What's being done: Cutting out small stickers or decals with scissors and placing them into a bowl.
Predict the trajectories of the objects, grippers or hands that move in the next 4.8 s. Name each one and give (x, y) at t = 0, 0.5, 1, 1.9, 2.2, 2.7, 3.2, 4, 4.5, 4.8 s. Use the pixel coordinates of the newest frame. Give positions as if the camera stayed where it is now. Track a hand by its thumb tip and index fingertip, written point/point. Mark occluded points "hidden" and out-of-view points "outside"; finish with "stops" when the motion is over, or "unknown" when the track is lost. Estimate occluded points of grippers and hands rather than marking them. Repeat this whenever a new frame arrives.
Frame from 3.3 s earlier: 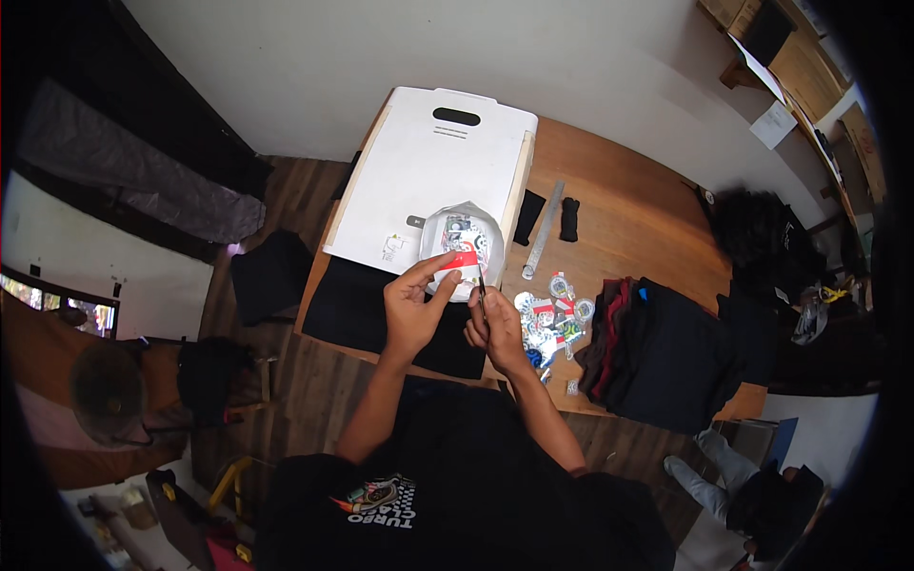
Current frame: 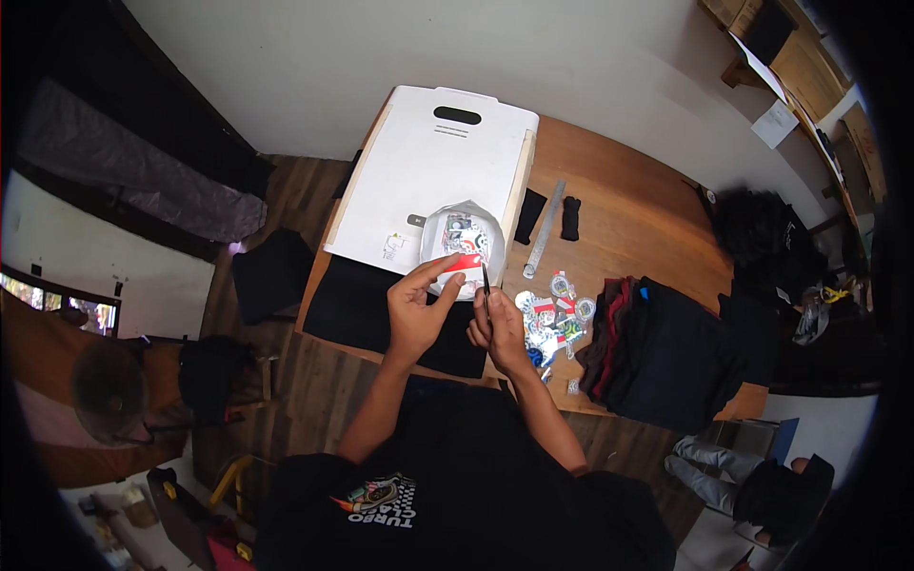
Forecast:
small black scissors: hidden (486, 282) (496, 288) (512, 296) (530, 329) (588, 294) (550, 285) (500, 280) (480, 290) (481, 290)
red and white rectangular sticker: hidden (467, 267) (470, 270) (479, 305) (497, 336) (564, 290) (506, 287) (471, 269) (464, 257) (463, 256)

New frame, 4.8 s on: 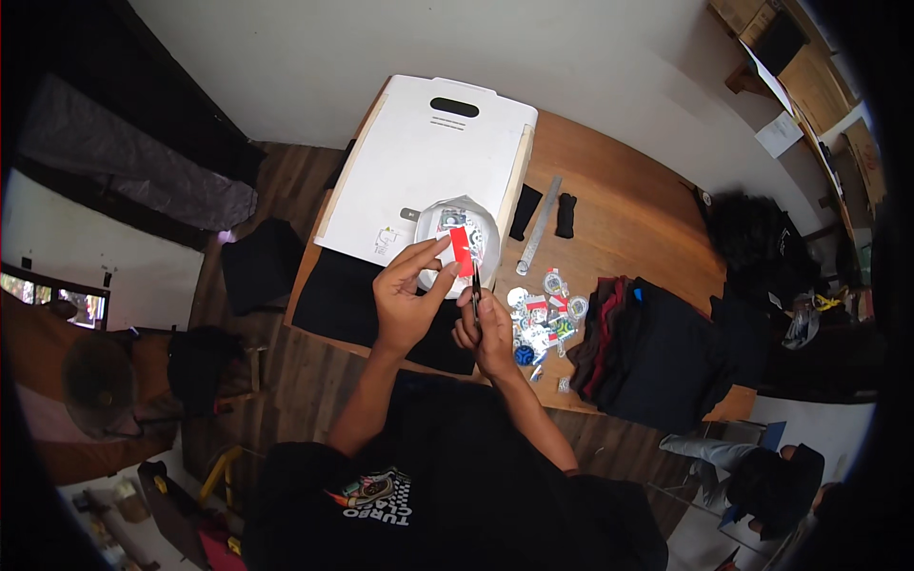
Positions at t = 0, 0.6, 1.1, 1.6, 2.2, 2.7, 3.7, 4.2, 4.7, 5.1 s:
small black scissors: (476, 287) (479, 292) (477, 291) (477, 289) (481, 289) (483, 286) (484, 282) (485, 280) (487, 281) (491, 270)
red and white rectangular sticker: (458, 253) (463, 258) (463, 259) (463, 259) (465, 261) (467, 263) (469, 263) stops
right hand: (481, 295)/(453, 301) (484, 292)/(457, 301) (482, 294)/(457, 304) (479, 294)/(456, 304) (483, 292)/(457, 303) (485, 291)/(461, 303) (486, 291)/(462, 303) (485, 286)/(462, 297) (484, 284)/(461, 290) (493, 273)/(466, 281)

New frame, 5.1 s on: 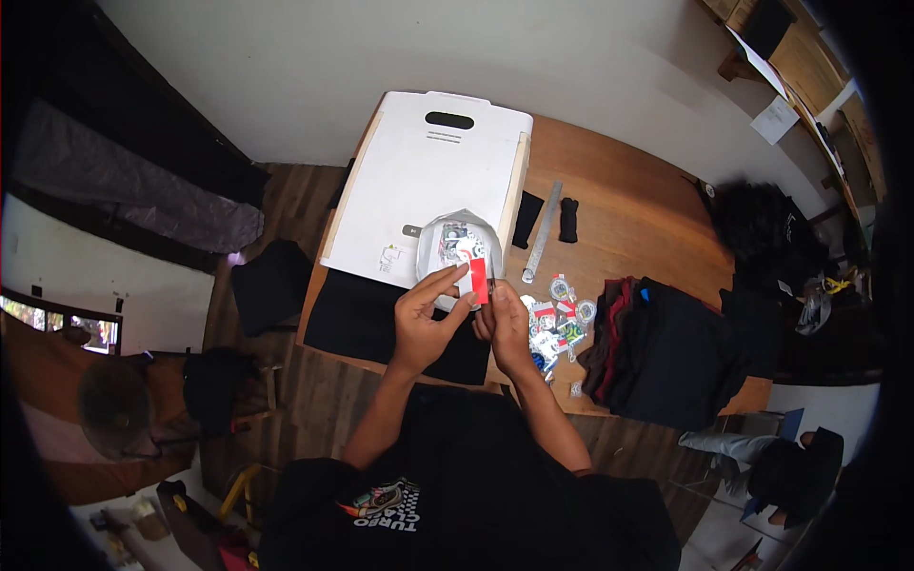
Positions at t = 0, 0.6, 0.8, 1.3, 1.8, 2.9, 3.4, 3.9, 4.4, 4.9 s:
small black scissors: (491, 285) (529, 337) (554, 333) (575, 319) (570, 315) (556, 319) stops
red and white rectangular sticker: (476, 281) (512, 331) (545, 323) (565, 306) stops
left hand: (466, 301)/(459, 266) (496, 349)/(499, 325) (487, 354)/(491, 335) (452, 365)/(454, 343) (419, 406)/(429, 384) (461, 424)/(479, 408) (399, 368)/(407, 343) unknown
right hand: (496, 286)/(471, 295) (510, 327)/(511, 331) (538, 317)/(534, 324) (565, 312)/(576, 312) (561, 316)/(576, 303) (506, 411)/(519, 402) (503, 343)/(525, 340) (493, 358)/(521, 350) (475, 407)/(486, 385) (438, 368)/(438, 345)

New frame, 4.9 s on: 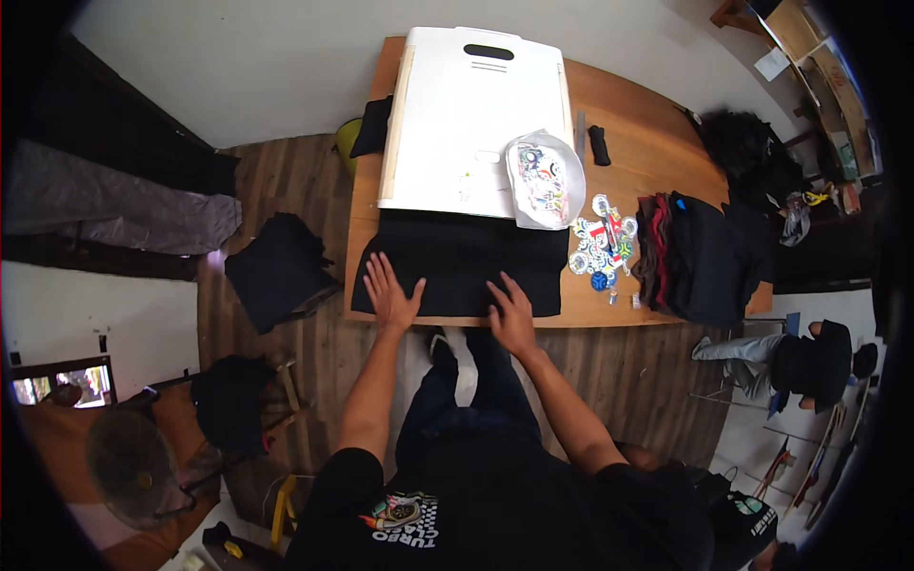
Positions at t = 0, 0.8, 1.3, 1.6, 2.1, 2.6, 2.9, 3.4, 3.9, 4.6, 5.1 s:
small black scissors: (611, 233) (611, 233) (611, 233) (612, 231) (619, 228) (618, 232) (604, 229) (604, 227) (614, 226) (601, 233) (697, 194)
round white sticker with blue and yellow print: hidden hidden hidden hidden hidden hidden hidden hidden hidden (570, 239) (618, 201)
left hand: (412, 269)/(370, 246) (427, 321)/(419, 288) (408, 372)/(398, 373) (436, 364)/(423, 369) (445, 363)/(457, 356) (463, 343)/(472, 334) (472, 336)/(470, 327) (474, 331)/(466, 326) (470, 330)/(463, 327) (475, 325)/(467, 320) (611, 210)/(598, 182)
right hand: (494, 308)/(491, 283) (505, 321)/(512, 290) (555, 307)/(551, 317) (583, 238)/(593, 232) (591, 241)/(599, 228) (588, 242)/(596, 229) (569, 241)/(574, 220) (569, 239)/(574, 224) (579, 232)/(588, 231) (567, 241)/(568, 231) (624, 195)/(620, 195)

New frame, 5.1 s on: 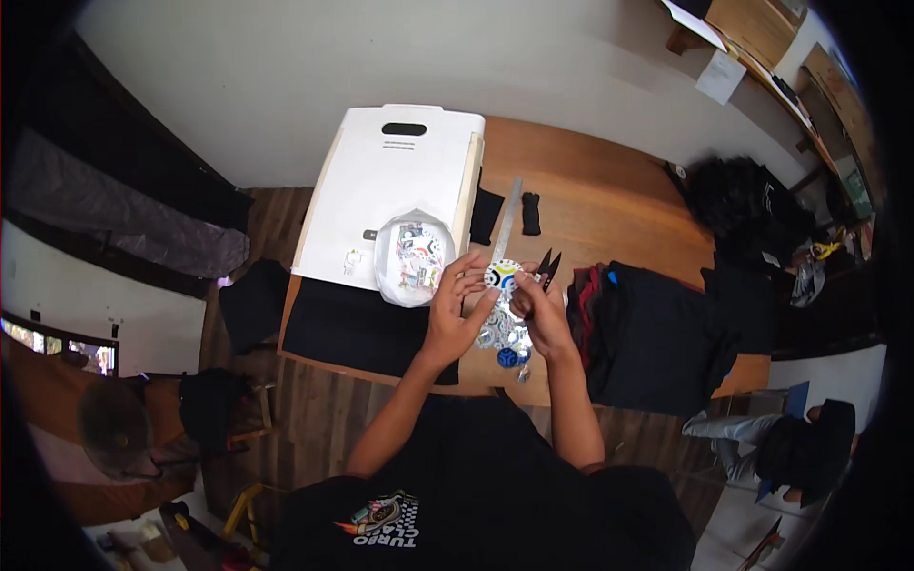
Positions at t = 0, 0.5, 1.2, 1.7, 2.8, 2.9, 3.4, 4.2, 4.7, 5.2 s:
small black scissors: (547, 271) (502, 263) (458, 276) (470, 265) (455, 286) stops
round white sticker with blue and yellow print: (503, 277) (449, 260) (430, 266) (392, 272) (423, 275) (425, 276) (424, 276) (427, 276) (429, 279) (425, 272)
left hand: (486, 287)/(474, 258) (438, 268)/(433, 257) (420, 271)/(411, 246) (383, 275)/(375, 261) (415, 282)/(404, 255) (420, 282)/(406, 255) (421, 283)/(408, 255) (423, 284)/(408, 258) (424, 285)/(411, 257) (420, 278)/(406, 250)
right hand: (514, 271)/(514, 270) (475, 271)/(466, 267) (463, 280)/(440, 293) (473, 264)/(460, 266) (461, 289)/(441, 307) stops

